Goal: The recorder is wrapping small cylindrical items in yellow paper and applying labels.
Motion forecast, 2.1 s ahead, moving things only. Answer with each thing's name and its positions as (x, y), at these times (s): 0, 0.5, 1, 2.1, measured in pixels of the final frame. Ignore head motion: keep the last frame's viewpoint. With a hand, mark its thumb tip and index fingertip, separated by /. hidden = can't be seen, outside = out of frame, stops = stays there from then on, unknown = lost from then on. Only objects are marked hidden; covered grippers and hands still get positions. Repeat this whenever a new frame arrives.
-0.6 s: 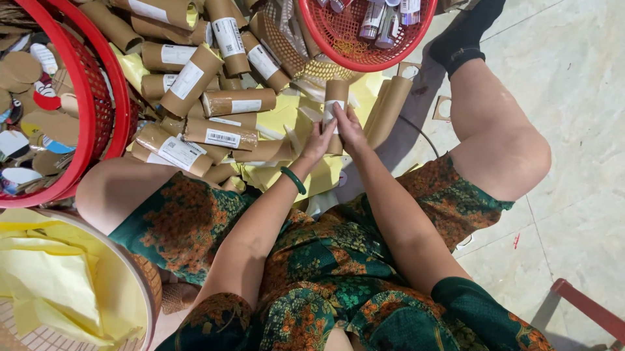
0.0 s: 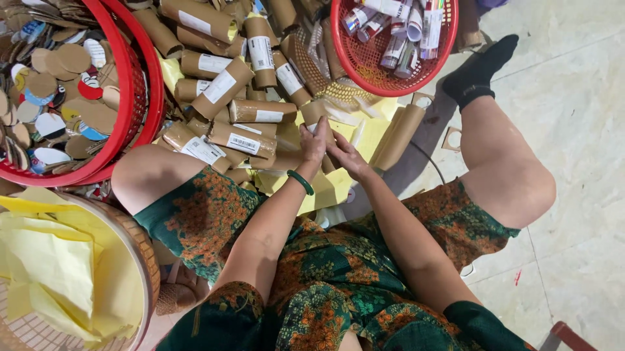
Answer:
brown cardboard tube with white label: (320, 133) (313, 105) (304, 74) (303, 63)
small red basket of labels: (394, 37) (394, 37) (394, 37) outside
left hand: (325, 117)/(314, 122) (322, 106)/(291, 97) (313, 89)/(296, 77) (305, 84)/(296, 73)
right hand: (327, 143)/(329, 129) (325, 128)/(329, 111) (316, 104)/(322, 83) (392, 57)/(384, 52)

